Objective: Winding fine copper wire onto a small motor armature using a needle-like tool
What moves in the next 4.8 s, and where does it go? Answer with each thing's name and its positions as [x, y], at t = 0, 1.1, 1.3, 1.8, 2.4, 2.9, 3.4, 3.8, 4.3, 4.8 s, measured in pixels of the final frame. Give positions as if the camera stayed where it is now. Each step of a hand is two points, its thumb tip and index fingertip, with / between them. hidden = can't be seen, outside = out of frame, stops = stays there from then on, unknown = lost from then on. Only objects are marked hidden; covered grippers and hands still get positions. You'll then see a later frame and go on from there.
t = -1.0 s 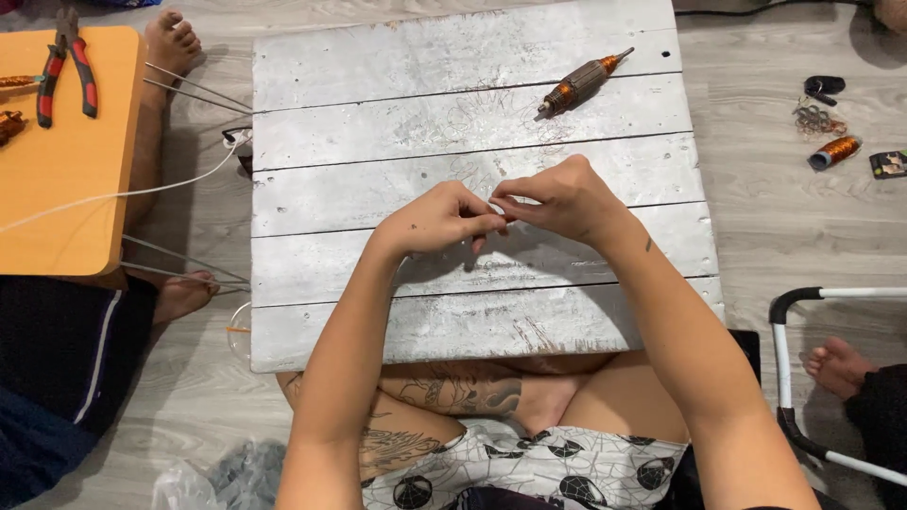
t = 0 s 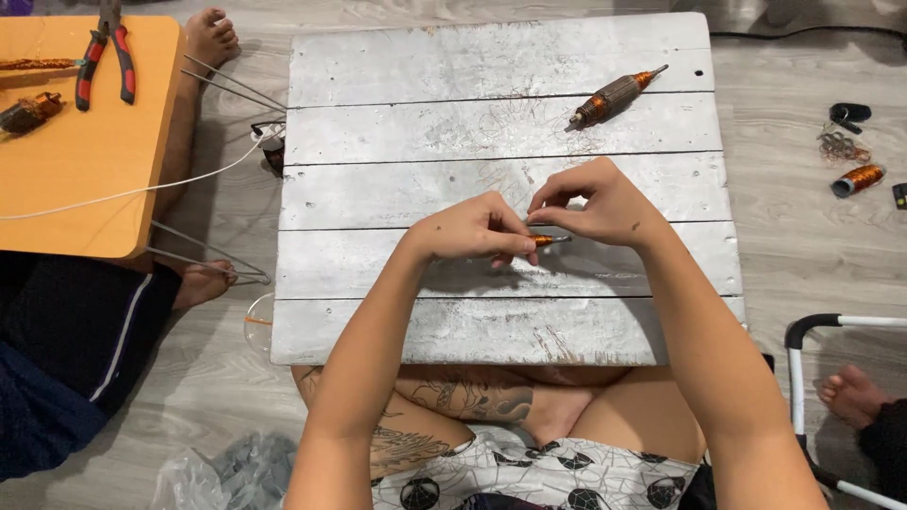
slim metal shaft wound with copper wire: [541, 241] [529, 210] [534, 236] [508, 150] [536, 232] [519, 163] [528, 229] [532, 252] [523, 194] [510, 156]
left hand: [529, 251]/[536, 262] [517, 215]/[520, 236] [520, 244]/[525, 258] [503, 165]/[508, 186] [524, 242]/[526, 255] [515, 180]/[514, 199] [517, 237]/[522, 248] [519, 256]/[531, 259] [532, 199]/[517, 237] [509, 170]/[516, 176]
right hand: [536, 211]/[534, 210] [530, 194]/[528, 194] [531, 207]/[531, 206] [532, 185]/[532, 182] [538, 202]/[536, 204] [535, 189]/[536, 186] [536, 224]/[537, 224] [538, 229]/[533, 232] [540, 195]/[538, 195] [539, 185]/[532, 181]

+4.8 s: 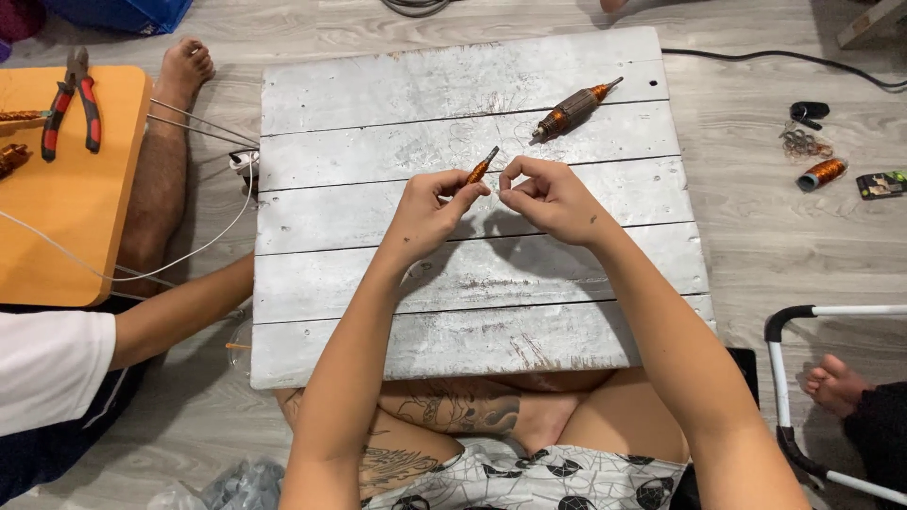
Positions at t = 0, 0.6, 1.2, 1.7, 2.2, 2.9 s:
slim metal shaft wound with copper wire: [479, 171] [472, 176] [494, 202] [505, 251] [461, 169] [463, 174]
left hand: [479, 184]/[487, 190] [475, 190]/[481, 198] [499, 217]/[498, 237] [499, 259]/[498, 277] [460, 186]/[464, 204] [465, 191]/[466, 202]
right hand: [510, 197]/[502, 194] [509, 192]/[507, 189] [502, 206]/[502, 209] [502, 200]/[505, 195] [493, 210]/[490, 210] [493, 207]/[491, 207]

